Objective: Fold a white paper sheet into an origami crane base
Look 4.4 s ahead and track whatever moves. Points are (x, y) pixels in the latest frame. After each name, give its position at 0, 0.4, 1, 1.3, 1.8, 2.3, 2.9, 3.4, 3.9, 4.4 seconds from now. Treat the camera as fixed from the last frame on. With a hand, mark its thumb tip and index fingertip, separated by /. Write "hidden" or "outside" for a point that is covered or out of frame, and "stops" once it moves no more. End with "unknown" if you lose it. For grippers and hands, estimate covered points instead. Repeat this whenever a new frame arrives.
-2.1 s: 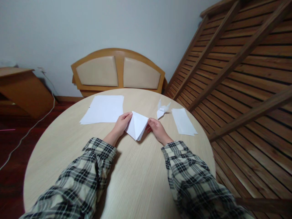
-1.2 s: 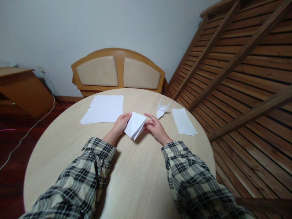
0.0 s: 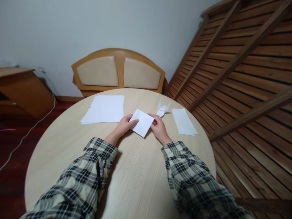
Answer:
folded white paper square: (142, 123) (141, 122) (141, 120) (141, 121) (141, 124) (146, 126) (143, 119) (144, 118) (145, 118) (146, 120)
left hand: (139, 121)/(139, 119) (138, 120)/(139, 119) (138, 118)/(137, 117) (139, 119)/(138, 119) (135, 115)/(132, 121) (140, 120)/(136, 128) (135, 114)/(132, 122) (134, 114)/(132, 121) (134, 113)/(137, 112) (135, 118)/(136, 117)
right hand: (149, 123)/(147, 115) (149, 122)/(147, 115) (146, 121)/(145, 119) (145, 121)/(144, 121) (146, 121)/(145, 122) (150, 117)/(150, 120) (155, 115)/(152, 118) (154, 115)/(153, 117) (157, 115)/(155, 117) (158, 114)/(152, 115)

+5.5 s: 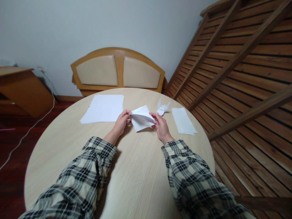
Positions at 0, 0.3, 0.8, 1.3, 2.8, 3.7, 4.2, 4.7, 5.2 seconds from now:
folded white paper square: (142, 119) (138, 115) (131, 109) (136, 111) (144, 112) stops
right hand: (157, 113)/(150, 113) (156, 114)/(151, 111) (153, 115)/(148, 113) (137, 125)/(140, 113) (149, 117)/(146, 120) (149, 117)/(146, 120) (149, 117)/(146, 121) (149, 118)/(147, 117) (153, 115)/(147, 116)

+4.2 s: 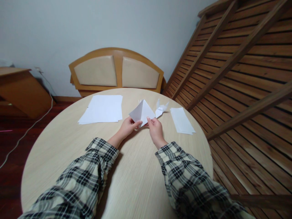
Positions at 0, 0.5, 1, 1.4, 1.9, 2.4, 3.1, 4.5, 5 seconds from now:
folded white paper square: (143, 113) (144, 111) (144, 112) (143, 120) (141, 129) (139, 134) (138, 135) (140, 137) (140, 137)
left hand: (142, 122)/(140, 122) (144, 122)/(145, 117) (144, 125)/(144, 119) (143, 131)/(141, 126) (140, 139)/(139, 136) (134, 139)/(134, 135) (134, 141)/(135, 136) (140, 151)/(139, 145) (137, 148)/(138, 146)
right hand: (147, 117)/(145, 121) (148, 118)/(145, 117) (151, 115)/(146, 116) (145, 124)/(142, 124) (146, 124)/(146, 124) (146, 131)/(148, 134) (146, 136)/(139, 136) (146, 141)/(143, 140) (145, 136)/(145, 136)

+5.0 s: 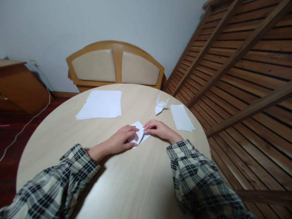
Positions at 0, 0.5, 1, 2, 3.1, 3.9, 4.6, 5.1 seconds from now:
left hand: (137, 144)/(137, 142) (136, 148)/(137, 141) (135, 147)/(137, 141) (135, 148)/(138, 141) (139, 152)/(136, 143) (139, 148)/(135, 143) (139, 156)/(136, 144) (139, 145)/(136, 144)
right hand: (144, 132)/(144, 133) (139, 128)/(140, 130) stops

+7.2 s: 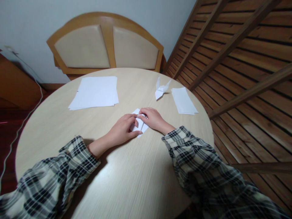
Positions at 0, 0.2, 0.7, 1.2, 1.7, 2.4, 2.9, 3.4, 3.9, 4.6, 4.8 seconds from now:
left hand: (141, 132)/(137, 128) (141, 132)/(137, 128) (141, 135)/(137, 129) (141, 144)/(138, 126) (137, 145)/(140, 132) (137, 145)/(141, 133) (138, 145)/(142, 133) (138, 146)/(143, 133) (140, 144)/(143, 134) (141, 131)/(142, 132) (141, 131)/(142, 128)

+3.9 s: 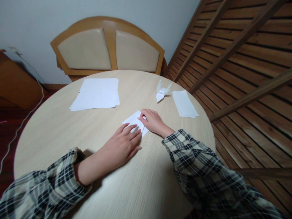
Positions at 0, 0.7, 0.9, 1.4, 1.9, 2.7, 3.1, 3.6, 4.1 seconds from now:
left hand: (141, 147)/(144, 136) (142, 134)/(142, 134) (142, 134)/(142, 130) (142, 133)/(142, 126) (142, 134)/(142, 125) (141, 134)/(142, 125) (142, 134)/(143, 123) stops
right hand: (139, 118)/(141, 118) (139, 118)/(141, 118) (140, 117)/(141, 117) (142, 113)/(144, 117) (142, 116)/(146, 118) (143, 116)/(146, 118) (143, 117)/(146, 117) (146, 114)/(147, 118) (144, 116)/(147, 118)

